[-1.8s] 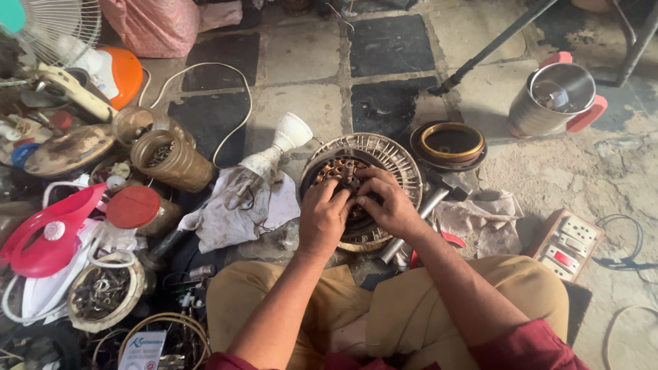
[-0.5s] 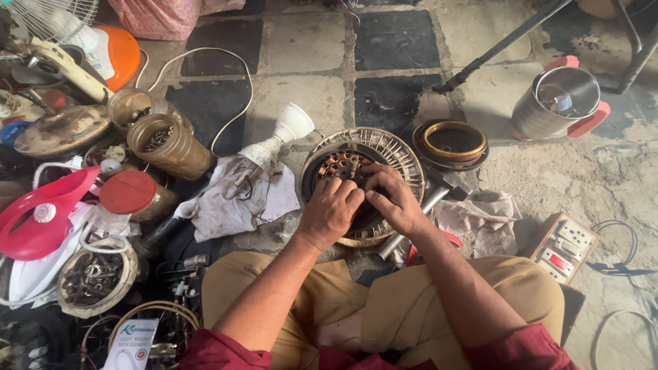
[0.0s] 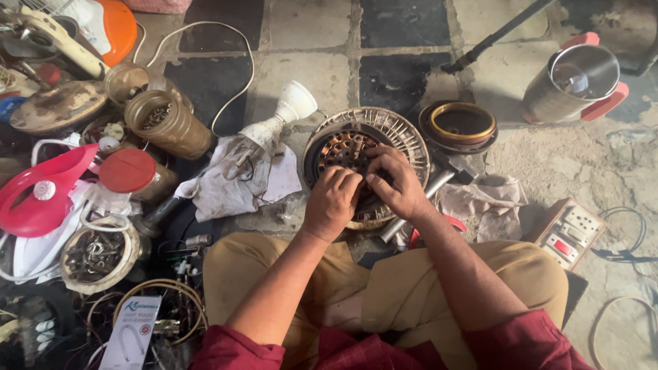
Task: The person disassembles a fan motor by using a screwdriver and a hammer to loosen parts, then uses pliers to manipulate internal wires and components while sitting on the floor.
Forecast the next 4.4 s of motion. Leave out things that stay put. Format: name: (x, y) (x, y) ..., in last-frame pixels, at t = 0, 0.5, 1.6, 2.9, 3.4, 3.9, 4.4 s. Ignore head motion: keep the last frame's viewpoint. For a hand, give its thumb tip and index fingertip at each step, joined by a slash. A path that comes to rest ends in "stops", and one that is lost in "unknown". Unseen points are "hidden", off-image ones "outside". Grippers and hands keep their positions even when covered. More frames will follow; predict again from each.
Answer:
left hand: (356, 185)/(359, 176) (352, 179)/(357, 169) (336, 180)/(331, 176) stops
right hand: (371, 180)/(372, 173) (392, 165)/(385, 153) (367, 177)/(366, 165) (351, 183)/(354, 174) (353, 179)/(350, 169) (346, 173)/(348, 169) (362, 175)/(357, 175)

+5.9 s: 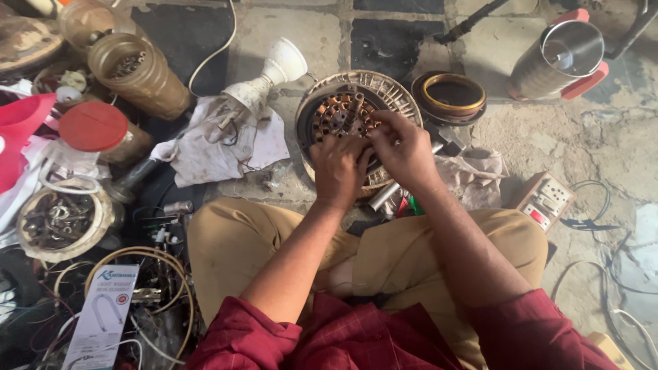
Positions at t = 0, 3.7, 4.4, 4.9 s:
red-handled pliers: hidden hidden (376, 212) (362, 203)
right hand: (377, 132)/(376, 117) (339, 263)/(336, 237) (390, 251)/(372, 222) (376, 248)/(343, 202)

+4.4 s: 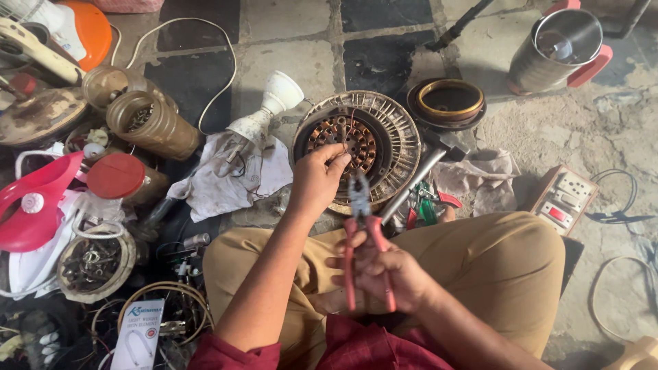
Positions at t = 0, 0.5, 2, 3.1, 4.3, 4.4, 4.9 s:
red-handled pliers: (363, 231) (350, 223) (354, 218) (338, 285) stops
left hand: (346, 156)/(343, 147) (353, 150)/(346, 153) (353, 153)/(348, 154) (363, 154)/(364, 154) (359, 148)/(361, 147) (361, 148)/(362, 148) (366, 149)/(366, 148)
right hand: (378, 269)/(358, 242) (362, 267)/(329, 225) (354, 245)/(349, 230) (368, 141)/(370, 132) (374, 144)/(377, 139) (375, 142)/(378, 136) (380, 150)/(371, 141)

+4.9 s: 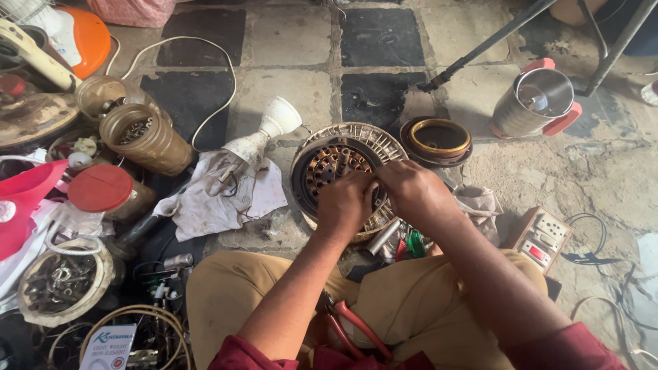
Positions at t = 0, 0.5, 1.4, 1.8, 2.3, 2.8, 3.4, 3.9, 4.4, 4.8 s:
short thin dark red wire: hidden hidden (305, 233) (253, 215) (253, 209) (266, 208) (269, 206) (269, 206) (262, 204) (259, 201)
left hand: (373, 180)/(372, 179) (373, 179)/(371, 174) (311, 235)/(310, 238) (263, 219)/(260, 222) (260, 212)/(256, 213) (265, 219)/(259, 218) (267, 220)/(262, 216) (267, 220)/(262, 215) (265, 216)/(259, 214) (266, 212)/(265, 213)
right hand: (388, 183)/(381, 173) (373, 176)/(376, 169) (375, 194)/(375, 176) (384, 192)/(382, 189) (381, 188)/(386, 186) (378, 190)/(380, 187) (361, 191)/(361, 182) (362, 186)/(364, 181) (360, 188)/(364, 184) (384, 196)/(385, 196)

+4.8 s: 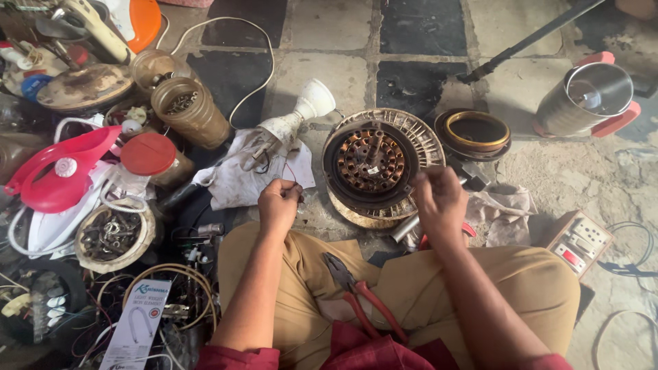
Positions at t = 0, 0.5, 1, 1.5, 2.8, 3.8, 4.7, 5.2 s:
short thin dark red wire: (293, 177) (319, 227) hidden hidden hidden hidden hidden hidden
left hand: (299, 187)/(297, 189) (322, 227)/(323, 226) (240, 187)/(246, 190) (281, 192)/(271, 178) (370, 168)/(373, 153) (376, 177)/(378, 175) (360, 177)/(362, 175) (374, 180)/(368, 185)
right hand: (418, 177)/(418, 178) (327, 227)/(322, 228) (342, 238)/(340, 237) (336, 242)/(336, 229) (391, 174)/(390, 163) (386, 178)/(385, 171) (390, 170)/(397, 167) (389, 169)/(394, 165)

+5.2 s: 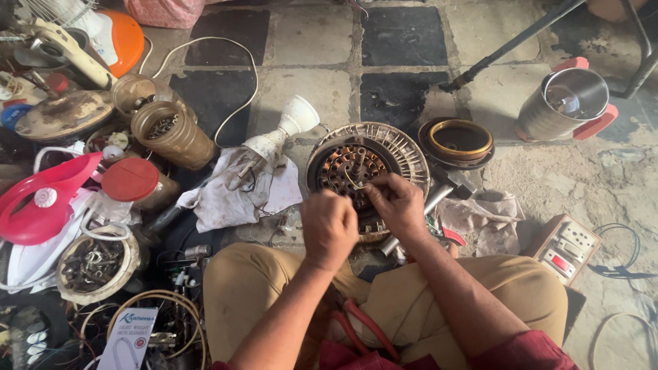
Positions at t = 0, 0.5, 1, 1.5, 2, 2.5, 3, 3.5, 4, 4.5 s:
thin yellow wire: (352, 182) (352, 175) (371, 171) (390, 166) (391, 169) hidden hidden hidden hidden hidden
left hand: (350, 201)/(344, 207) (370, 200)/(363, 182) (366, 199)/(364, 191) (371, 196)/(365, 190) (367, 193)/(366, 189) (371, 187)/(369, 189) (370, 187)/(369, 188) (365, 184)/(367, 182) (368, 172)/(364, 173) (369, 173)/(362, 175)
right hand: (367, 189)/(372, 185) (372, 186)/(378, 182) (369, 192)/(371, 182) (381, 175)/(381, 178) (375, 179)/(379, 177) (378, 182)/(384, 179) (375, 182)/(380, 178) (370, 180)/(371, 177) (392, 184)/(389, 174) (376, 191)/(381, 185)

